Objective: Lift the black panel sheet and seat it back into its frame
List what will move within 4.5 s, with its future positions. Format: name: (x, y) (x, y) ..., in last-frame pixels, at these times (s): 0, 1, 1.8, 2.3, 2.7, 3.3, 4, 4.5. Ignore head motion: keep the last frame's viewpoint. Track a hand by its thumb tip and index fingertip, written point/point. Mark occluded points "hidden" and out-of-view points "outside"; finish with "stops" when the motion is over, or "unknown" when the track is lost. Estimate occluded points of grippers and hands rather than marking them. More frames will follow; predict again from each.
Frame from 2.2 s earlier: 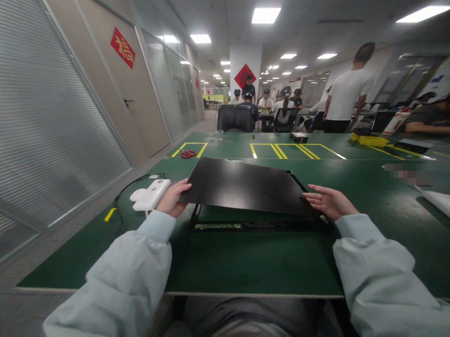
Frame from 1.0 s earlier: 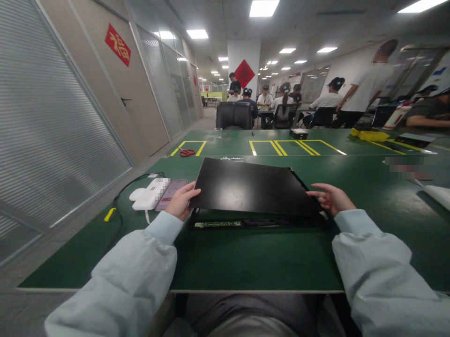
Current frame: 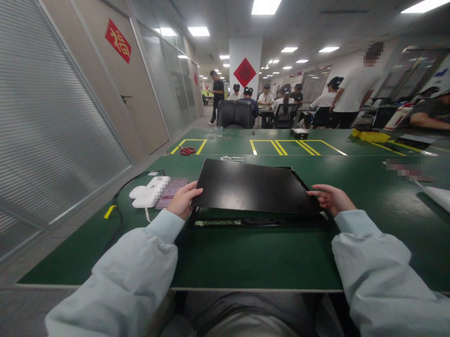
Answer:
right hand: (315, 187)/(313, 187) (310, 190)/(312, 190) (307, 193)/(309, 193) (309, 196)/(308, 195) stops

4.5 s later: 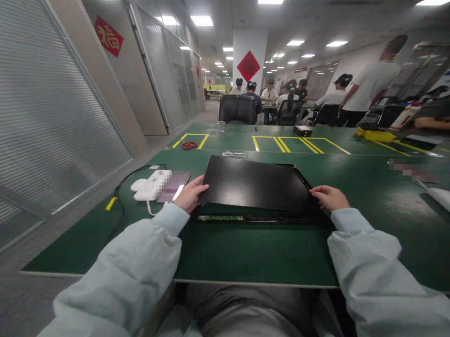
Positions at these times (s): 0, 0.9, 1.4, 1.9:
left hand: (210, 187)/(211, 174) (212, 195)/(209, 188) (211, 198)/(207, 191) (209, 198)/(206, 192)

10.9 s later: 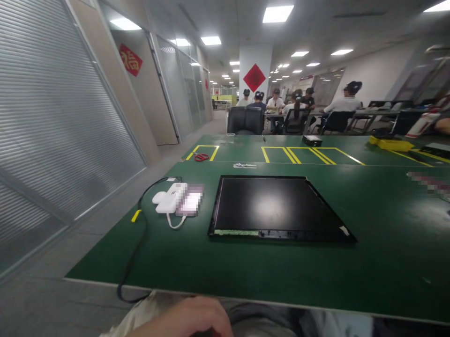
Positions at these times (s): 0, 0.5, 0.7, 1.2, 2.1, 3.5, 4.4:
black panel sheet: (273, 202) (273, 202) (273, 202) (274, 204) (267, 200) (265, 197) (288, 194)

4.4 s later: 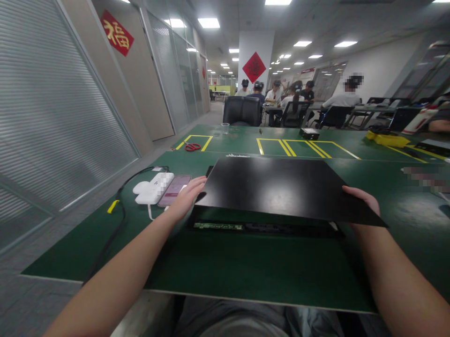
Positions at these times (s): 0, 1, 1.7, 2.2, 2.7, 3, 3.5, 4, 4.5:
black panel sheet: (280, 186) hidden (355, 183) (340, 175) (282, 186) (265, 188) (247, 185) (253, 189) (257, 191)
left hand: (206, 185)/(211, 180) (220, 212)/(219, 200) (220, 212)/(220, 200) (218, 208)/(218, 197) (208, 186)/(213, 183) (203, 187)/(208, 178) (198, 182)/(200, 174) (204, 186)/(206, 179) (211, 191)/(213, 183)

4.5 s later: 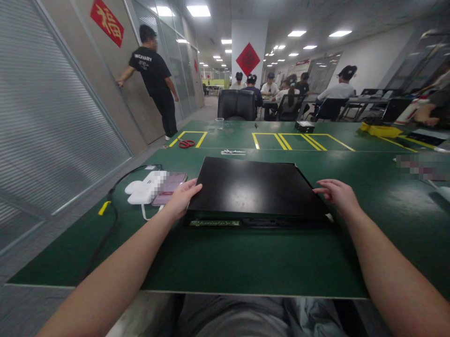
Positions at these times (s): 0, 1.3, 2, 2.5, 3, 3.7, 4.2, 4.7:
left hand: (206, 188)/(208, 180) (208, 187)/(203, 182) (205, 189)/(203, 185) (204, 193)/(204, 189) (203, 193)/(204, 190) (201, 196)/(203, 184) (201, 195)/(203, 185) (197, 195)/(204, 186)
right hand: (318, 183)/(318, 184) (310, 192)/(309, 192) (312, 191)/(310, 193) (313, 191)/(311, 193) (313, 191)/(312, 192) (313, 191)/(313, 192) (318, 188)/(315, 188) (310, 195)/(307, 191)

